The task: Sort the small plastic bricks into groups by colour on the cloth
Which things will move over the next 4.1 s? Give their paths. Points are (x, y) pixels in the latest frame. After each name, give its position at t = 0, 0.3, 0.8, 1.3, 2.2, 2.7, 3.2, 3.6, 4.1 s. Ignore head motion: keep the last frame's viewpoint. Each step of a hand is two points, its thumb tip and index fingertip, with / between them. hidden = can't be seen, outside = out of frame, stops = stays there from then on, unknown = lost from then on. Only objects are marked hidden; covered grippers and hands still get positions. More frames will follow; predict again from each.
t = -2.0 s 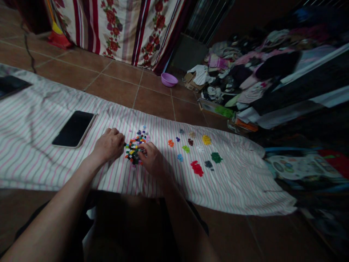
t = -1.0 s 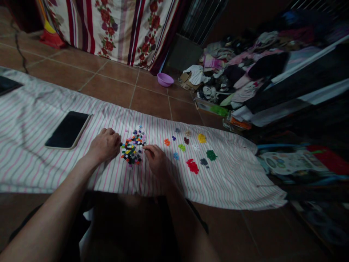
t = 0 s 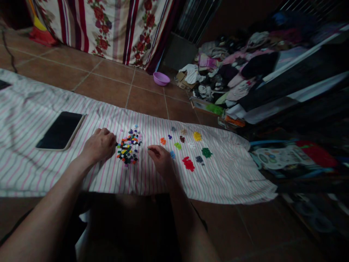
small green brick: (148, 148) (156, 147) (172, 145) (182, 147) (210, 158) (211, 156) hidden hidden hidden
right hand: (149, 151)/(147, 150) (159, 149)/(155, 147) (173, 145)/(173, 143) (183, 145)/(184, 145) (211, 158)/(215, 158) (210, 157)/(211, 155) unknown

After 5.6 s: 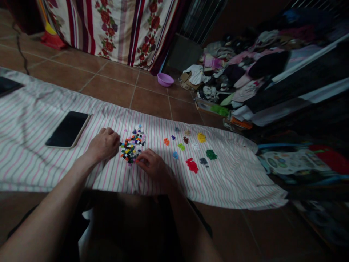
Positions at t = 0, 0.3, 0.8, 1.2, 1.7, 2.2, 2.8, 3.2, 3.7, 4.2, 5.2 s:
small orange brick: (135, 161) (145, 155) (166, 143) (168, 144) (166, 142) (166, 142) (166, 143) hidden hidden hidden hidden
right hand: (136, 162)/(136, 163) (145, 158)/(145, 158) (168, 144)/(166, 144) (169, 145)/(167, 144) (168, 143)/(167, 144) (167, 144)/(165, 144) (167, 145)/(165, 143) (163, 144)/(159, 145) (133, 154)/(131, 156) (126, 159)/(127, 159) (141, 150)/(137, 150)

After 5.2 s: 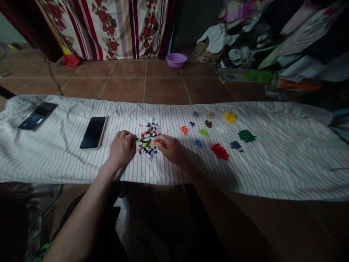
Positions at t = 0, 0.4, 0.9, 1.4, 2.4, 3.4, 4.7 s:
small orange brick: (154, 141) (161, 137) (183, 130) (188, 130) (185, 130) hidden hidden
right hand: (157, 143)/(153, 143) (164, 139)/(160, 140) (187, 129)/(182, 130) (193, 132)/(188, 131) (187, 131)/(183, 130) (141, 149)/(140, 150) (143, 145)/(142, 148)

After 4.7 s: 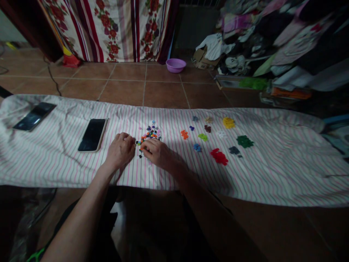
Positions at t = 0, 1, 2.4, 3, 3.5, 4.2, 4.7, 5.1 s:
small orange brick: (140, 148) (170, 137) (188, 136) hidden hidden hidden hidden hidden
small black brick: hidden hidden hidden hidden hidden (156, 154) (171, 149) (194, 149)
right hand: (143, 149)/(141, 152) (172, 138)/(170, 140) (192, 137)/(187, 135) (193, 138)/(190, 136) (182, 140)/(179, 140) (159, 157)/(156, 158) (174, 150)/(170, 150) (196, 151)/(192, 150)

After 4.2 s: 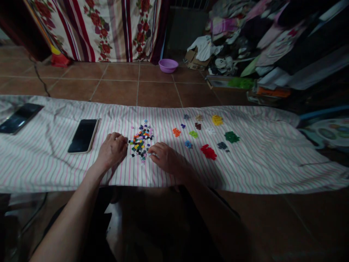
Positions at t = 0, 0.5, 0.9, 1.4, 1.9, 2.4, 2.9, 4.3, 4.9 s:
small black brick: (149, 152) (163, 147) (184, 145) (196, 157) stops
right hand: (152, 155)/(149, 156) (165, 148)/(162, 148) (186, 148)/(183, 147) (198, 159)/(196, 160) (198, 161)/(194, 158) (203, 158)/(195, 157) (207, 154)/(198, 153) (146, 154)/(140, 154) (145, 156)/(140, 154)

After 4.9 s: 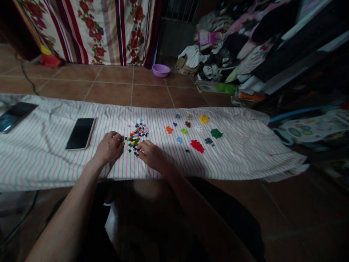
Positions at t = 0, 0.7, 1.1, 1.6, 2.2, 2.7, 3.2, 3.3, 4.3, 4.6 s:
small black brick: (139, 151) (153, 154) (181, 154) (186, 153) stops
right hand: (141, 151)/(136, 150) (153, 156)/(154, 157) (180, 155)/(182, 157) (186, 155)/(188, 155) (186, 153)/(185, 150) (187, 154)/(185, 150) (186, 156)/(184, 149) (186, 156)/(184, 149) (177, 157)/(173, 155) (157, 164)/(151, 162)

